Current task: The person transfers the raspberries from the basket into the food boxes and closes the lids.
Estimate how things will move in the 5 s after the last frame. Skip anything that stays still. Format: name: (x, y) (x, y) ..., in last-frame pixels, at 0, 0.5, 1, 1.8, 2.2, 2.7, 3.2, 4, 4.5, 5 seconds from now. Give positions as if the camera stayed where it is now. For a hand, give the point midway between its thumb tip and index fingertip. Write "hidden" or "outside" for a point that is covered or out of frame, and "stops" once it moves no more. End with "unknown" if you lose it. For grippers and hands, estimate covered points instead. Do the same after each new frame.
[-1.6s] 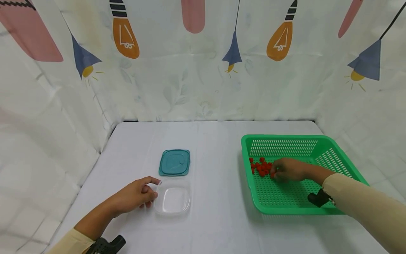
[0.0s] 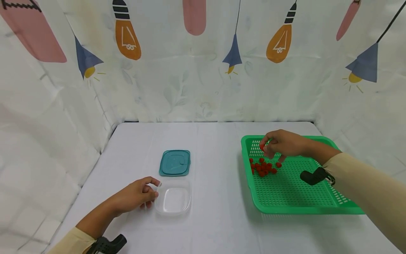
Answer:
red raspberry: (262, 147) (249, 143) (235, 146) (214, 153) (203, 158) (193, 167) (184, 181) (169, 190) stops
right hand: (259, 150) (246, 146) (231, 147) (209, 157) (198, 161) (187, 170) (179, 180) (208, 157) (231, 153) (251, 151)

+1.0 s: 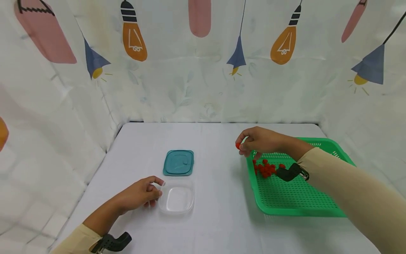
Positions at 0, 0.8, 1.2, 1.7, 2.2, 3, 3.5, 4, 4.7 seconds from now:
red raspberry: (239, 146) (217, 153) (207, 158) (197, 166) (188, 180) (172, 189) stops
right hand: (235, 148) (212, 157) (201, 161) (191, 169) (182, 179) (212, 157) (235, 153) (254, 152) (271, 157)

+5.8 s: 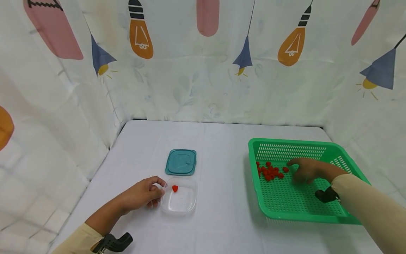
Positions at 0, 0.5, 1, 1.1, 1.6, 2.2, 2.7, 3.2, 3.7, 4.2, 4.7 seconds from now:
green plastic basket: (311, 181) (311, 181) (311, 181) (312, 181) (315, 187) stops
right hand: (287, 175) (289, 179) (290, 183) (290, 183) (291, 187) (288, 182) (285, 175) (284, 175) (283, 176) (281, 177) (282, 168)

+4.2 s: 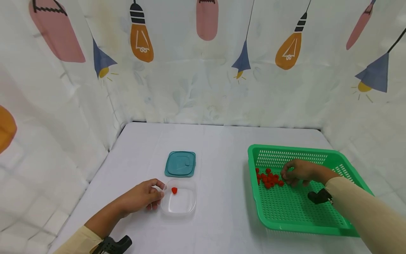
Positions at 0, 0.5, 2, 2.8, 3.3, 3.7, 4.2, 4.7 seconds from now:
red raspberry: (284, 177) (285, 168) (261, 151) (239, 153) (226, 156) (217, 158) (207, 164) (200, 169)
right hand: (279, 178) (280, 169) (258, 152) (234, 154) (221, 157) (211, 160) (203, 165) (193, 171)

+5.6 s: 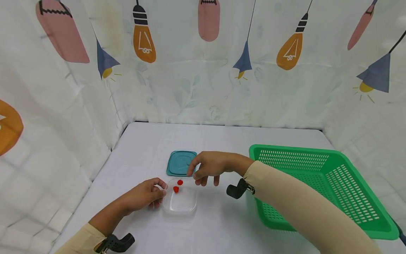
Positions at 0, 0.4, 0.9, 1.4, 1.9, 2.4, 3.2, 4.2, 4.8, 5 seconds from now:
red raspberry: (180, 182) (192, 190) stops
red raspberry: (281, 183) (281, 183) (281, 183) (281, 183) (281, 183) (281, 183) (281, 183) (280, 182) (281, 179) (281, 175)
right hand: (185, 179) (195, 173) (211, 164) (232, 158) (247, 159) (263, 162) (278, 176) (278, 181) (277, 180) (278, 176)

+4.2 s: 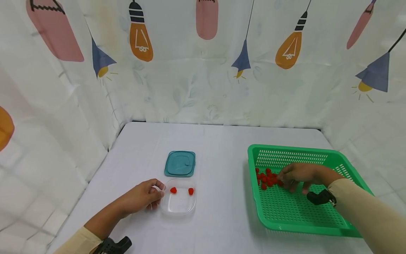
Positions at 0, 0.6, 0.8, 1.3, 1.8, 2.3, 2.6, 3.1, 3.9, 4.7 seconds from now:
red raspberry: (280, 183) (280, 179) (280, 175) (278, 164) (274, 158) (264, 154) (257, 150) (246, 149) (228, 150) (208, 157)
right hand: (277, 181) (277, 180) (277, 177) (275, 165) (270, 157) (260, 153) (253, 150) (241, 149) (223, 150) (202, 158)

